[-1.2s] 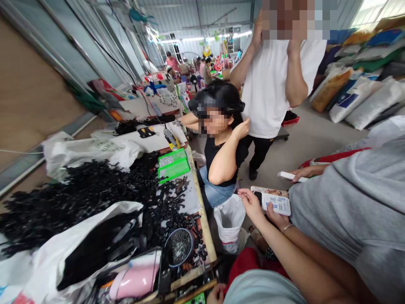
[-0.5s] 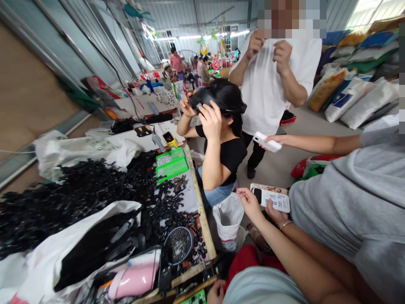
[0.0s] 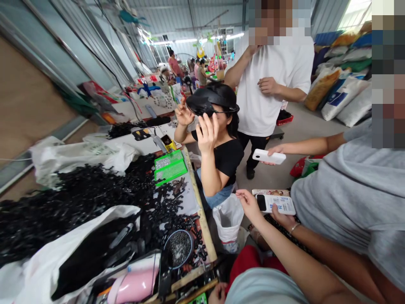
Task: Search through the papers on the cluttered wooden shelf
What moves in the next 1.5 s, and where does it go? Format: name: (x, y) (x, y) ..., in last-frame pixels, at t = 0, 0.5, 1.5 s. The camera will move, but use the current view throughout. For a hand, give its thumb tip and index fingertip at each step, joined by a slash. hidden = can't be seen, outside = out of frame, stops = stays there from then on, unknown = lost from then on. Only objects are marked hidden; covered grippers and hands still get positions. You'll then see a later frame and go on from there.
right hand: (240, 195)/(236, 192) (235, 209)/(233, 206) (231, 277)/(229, 272)

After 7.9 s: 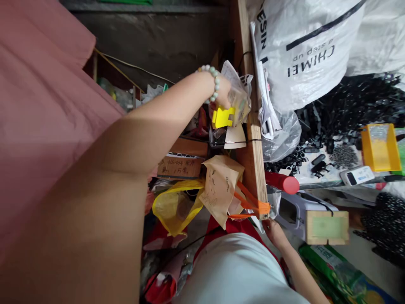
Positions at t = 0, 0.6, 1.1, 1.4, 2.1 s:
bundle of papers in clear plastic: (235, 91) (235, 90) (238, 95) (227, 101) (233, 103)
yellow plastic clip: (223, 117) (221, 120) (221, 128) stops
left hand: (227, 108)/(221, 104) (221, 113)/(218, 108) (232, 105)/(256, 65) (222, 106)/(226, 103) (229, 106)/(231, 96)
right hand: (265, 222)/(260, 221) (269, 238)/(270, 249) (268, 222)/(259, 225) (265, 216)/(259, 224) (260, 213)/(260, 216)

